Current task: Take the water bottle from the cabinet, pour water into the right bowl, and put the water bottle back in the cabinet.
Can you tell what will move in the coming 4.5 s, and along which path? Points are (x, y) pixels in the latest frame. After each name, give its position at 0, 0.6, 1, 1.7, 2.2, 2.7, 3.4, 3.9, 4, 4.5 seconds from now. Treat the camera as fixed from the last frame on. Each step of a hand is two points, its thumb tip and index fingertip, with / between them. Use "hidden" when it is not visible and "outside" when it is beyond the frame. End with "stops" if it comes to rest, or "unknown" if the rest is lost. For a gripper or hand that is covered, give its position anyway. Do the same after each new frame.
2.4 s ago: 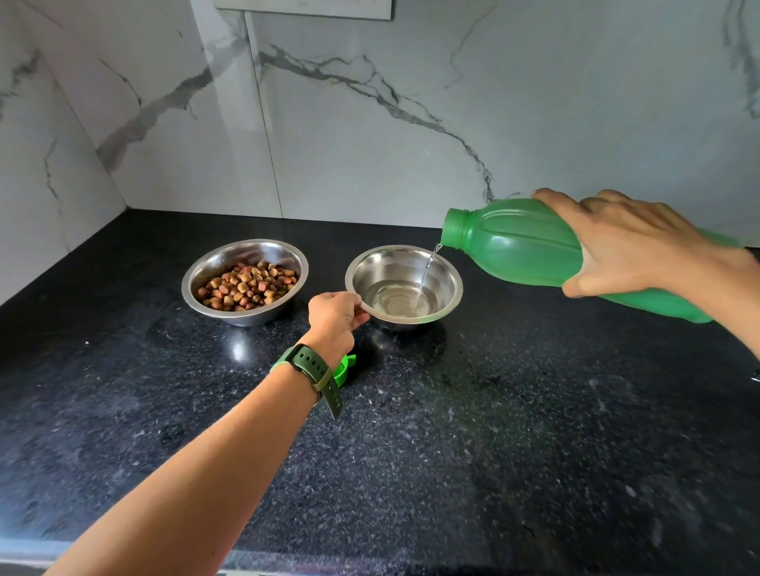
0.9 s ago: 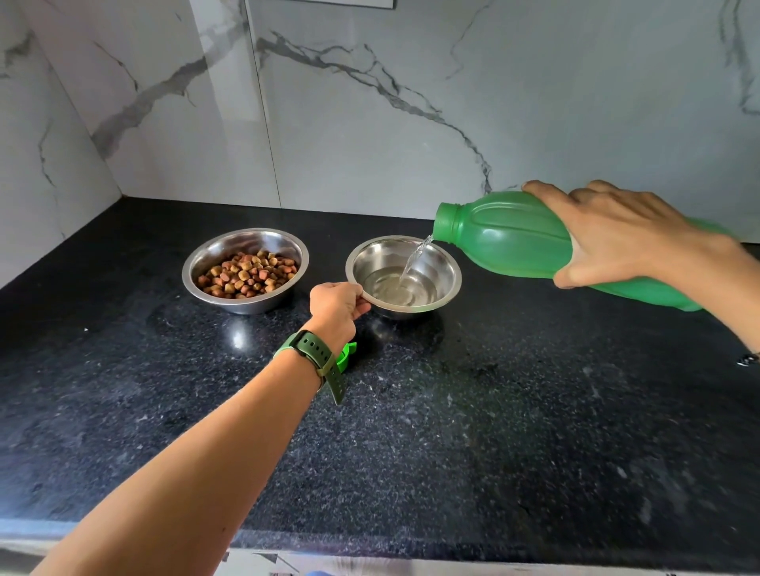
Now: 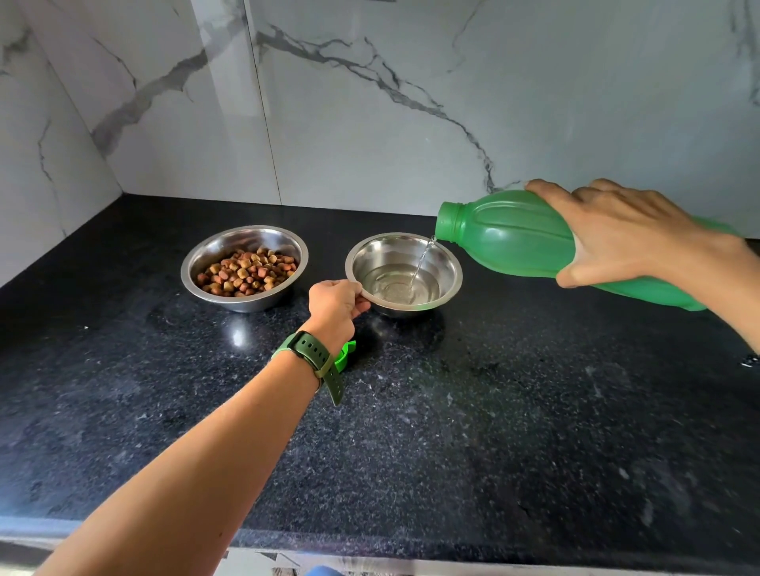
green plastic water bottle: (568, 245) (575, 241) (578, 242) (522, 279) (478, 278) (482, 292) (493, 302) (483, 298) (482, 295) (484, 303)
green bottle cap: (344, 354) (344, 354) (344, 354) (344, 354) (349, 354) (484, 166) (548, 194) (557, 188) (549, 189) (560, 189)
left hand: (357, 288)/(354, 285) (357, 287)/(354, 284) (358, 288)/(357, 288) (367, 308)/(354, 317) (363, 349)/(341, 319) (483, 161)/(442, 130) (552, 211)/(515, 172) (529, 213)/(532, 177) (518, 210)/(534, 174) (577, 219)/(540, 168)
right hand: (553, 274)/(529, 170) (563, 269)/(538, 165) (565, 270)/(540, 166) (498, 309)/(523, 219) (445, 323)/(487, 258) (448, 337)/(492, 272) (442, 335)/(491, 269) (448, 338)/(487, 274) stops

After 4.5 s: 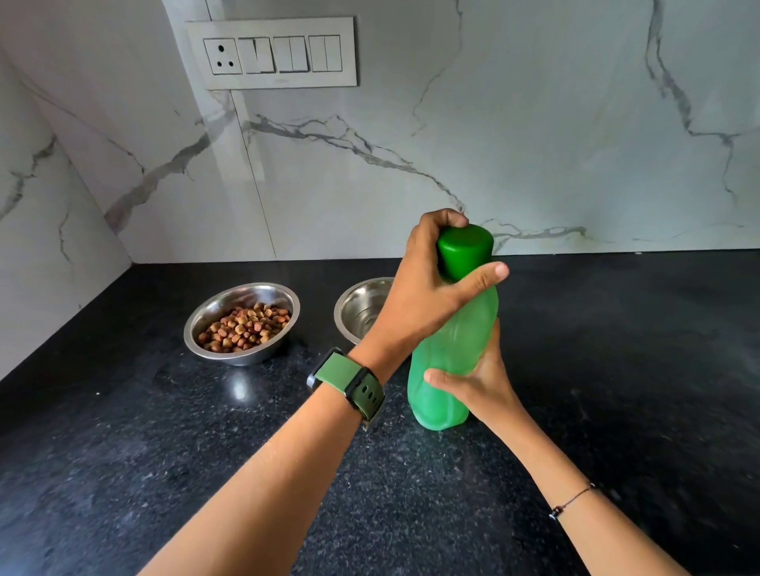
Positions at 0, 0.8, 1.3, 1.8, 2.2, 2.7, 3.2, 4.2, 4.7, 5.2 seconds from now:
green plastic water bottle: (455, 338) (455, 338) (456, 341) (452, 335) (456, 344) (458, 338) (464, 355) (455, 288) outside hidden
green bottle cap: (464, 251) (463, 249) (461, 251) (462, 252) (464, 252) (468, 252) (468, 250) (473, 171) hidden hidden
left hand: (508, 263)/(472, 224) (472, 265)/(446, 226) (493, 267)/(460, 233) (418, 250)/(434, 237) (498, 266)/(463, 235) (464, 242)/(459, 239) (500, 275)/(454, 222) (460, 307)/(448, 270) outside unknown
right hand: (428, 374)/(459, 308) (429, 374)/(458, 307) (423, 373)/(458, 304) (427, 375)/(458, 307) (429, 371)/(461, 302) (429, 372)/(458, 306) (429, 374)/(457, 313) (429, 333)/(462, 263) outside unknown

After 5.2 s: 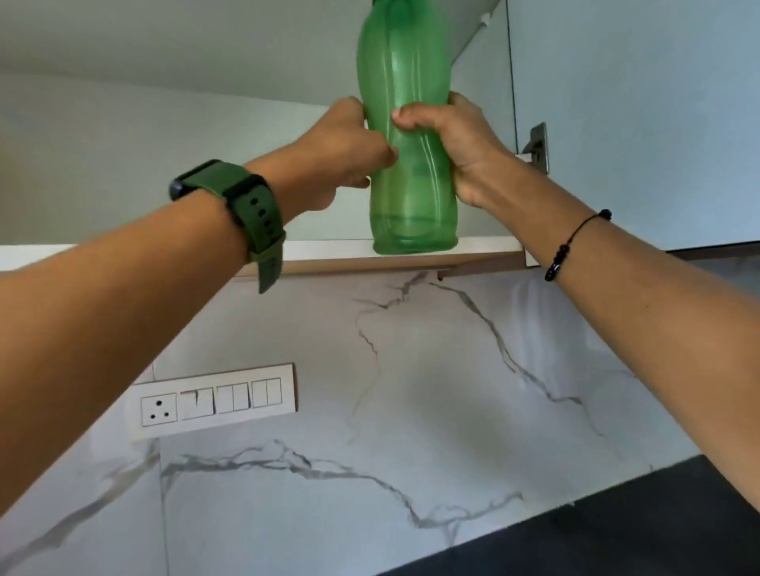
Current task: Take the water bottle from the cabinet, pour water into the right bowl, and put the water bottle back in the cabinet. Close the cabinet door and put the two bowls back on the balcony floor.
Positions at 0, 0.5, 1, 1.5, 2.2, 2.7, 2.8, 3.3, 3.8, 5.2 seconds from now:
green plastic water bottle: (410, 125) (419, 135) (414, 161) (412, 177) (412, 183) (399, 188) stops
green bottle cap: (427, 64) (410, 23) (403, 71) (403, 102) (408, 135) stops
left hand: (395, 151)/(390, 126) (404, 137)/(402, 127) (399, 177)/(394, 167) (404, 191)/(389, 179) (402, 229)/(399, 216) (375, 222)/(371, 207) (350, 201)/(346, 186) outside unknown
right hand: (391, 126)/(404, 112) (405, 118)/(407, 119) (394, 159)/(408, 150) (401, 182)/(422, 184) (407, 213)/(405, 212) (425, 189)/(423, 195) (409, 182)/(406, 189) (51, 94)/(53, 109) unknown

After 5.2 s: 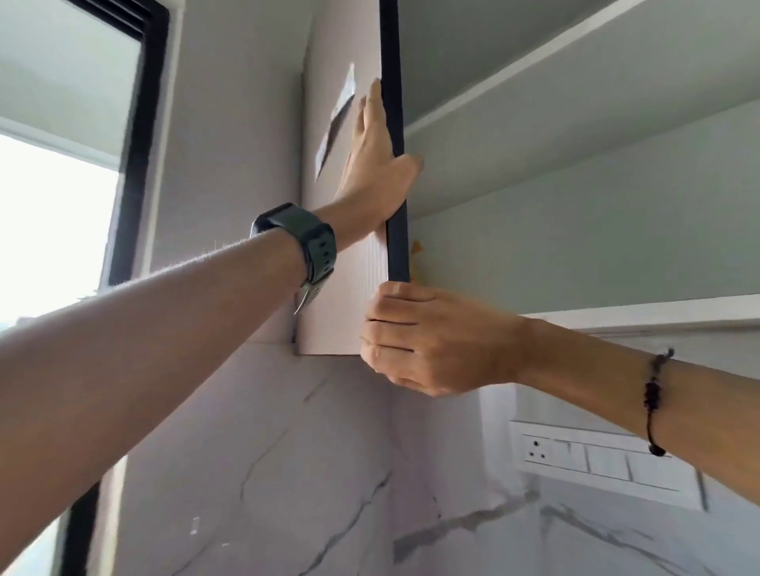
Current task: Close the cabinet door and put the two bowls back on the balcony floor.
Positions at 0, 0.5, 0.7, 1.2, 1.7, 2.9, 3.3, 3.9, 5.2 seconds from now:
cabinet door with WS 19 label: (347, 178) (389, 206) (389, 222) (380, 256) (370, 205) stops
cabinet door with task sheet: outside outside outside outside outside hidden hidden outside (711, 120)
left hand: (407, 170)/(372, 84) (485, 201)/(459, 133) (500, 209)/(475, 146) (510, 208)/(487, 151) (753, 120)/(739, 41) unknown
right hand: (372, 340)/(372, 336) (475, 338)/(456, 334) (497, 340)/(469, 334) (502, 336)/(476, 331) (749, 327)/(734, 327) unknown

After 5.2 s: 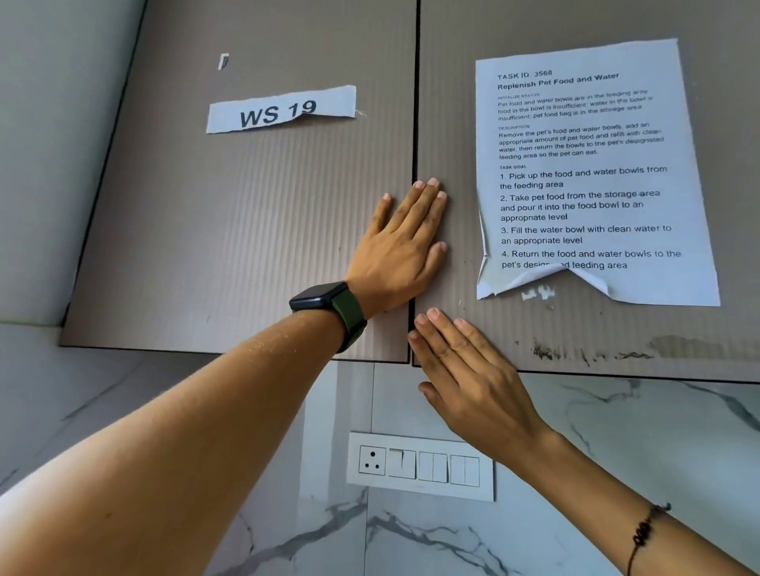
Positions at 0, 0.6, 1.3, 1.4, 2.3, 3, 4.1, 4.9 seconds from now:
cabinet door with task sheet: (588, 184) (593, 260) hidden hidden hidden hidden hidden hidden
left hand: (443, 241)/(438, 189) (440, 297)/(434, 242) outside outside outside outside unknown
right hand: (423, 363)/(419, 320) (432, 397)/(431, 350) outside outside outside outside unknown

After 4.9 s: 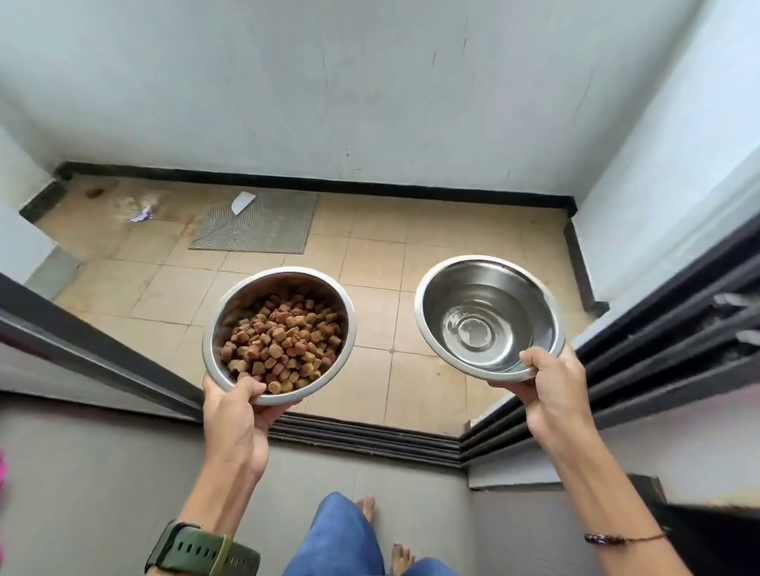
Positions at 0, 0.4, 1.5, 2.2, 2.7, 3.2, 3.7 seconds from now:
steel water bowl: (488, 318) (446, 250) (403, 122) (394, 186) (399, 234) (403, 246) (404, 251)
steel bowl of pet food: (279, 336) (277, 259) (301, 140) (322, 223) (330, 256) (337, 259) (342, 259)
left hand: (262, 383)/(235, 345) (264, 284)/(245, 260) (295, 149)/(285, 128) unknown
right hand: (520, 356)/(522, 325) (466, 275)/(472, 253) (414, 137)/(417, 125) (402, 201)/(405, 192) (405, 245)/(410, 241) (406, 257)/(411, 253) (407, 261)/(412, 259)

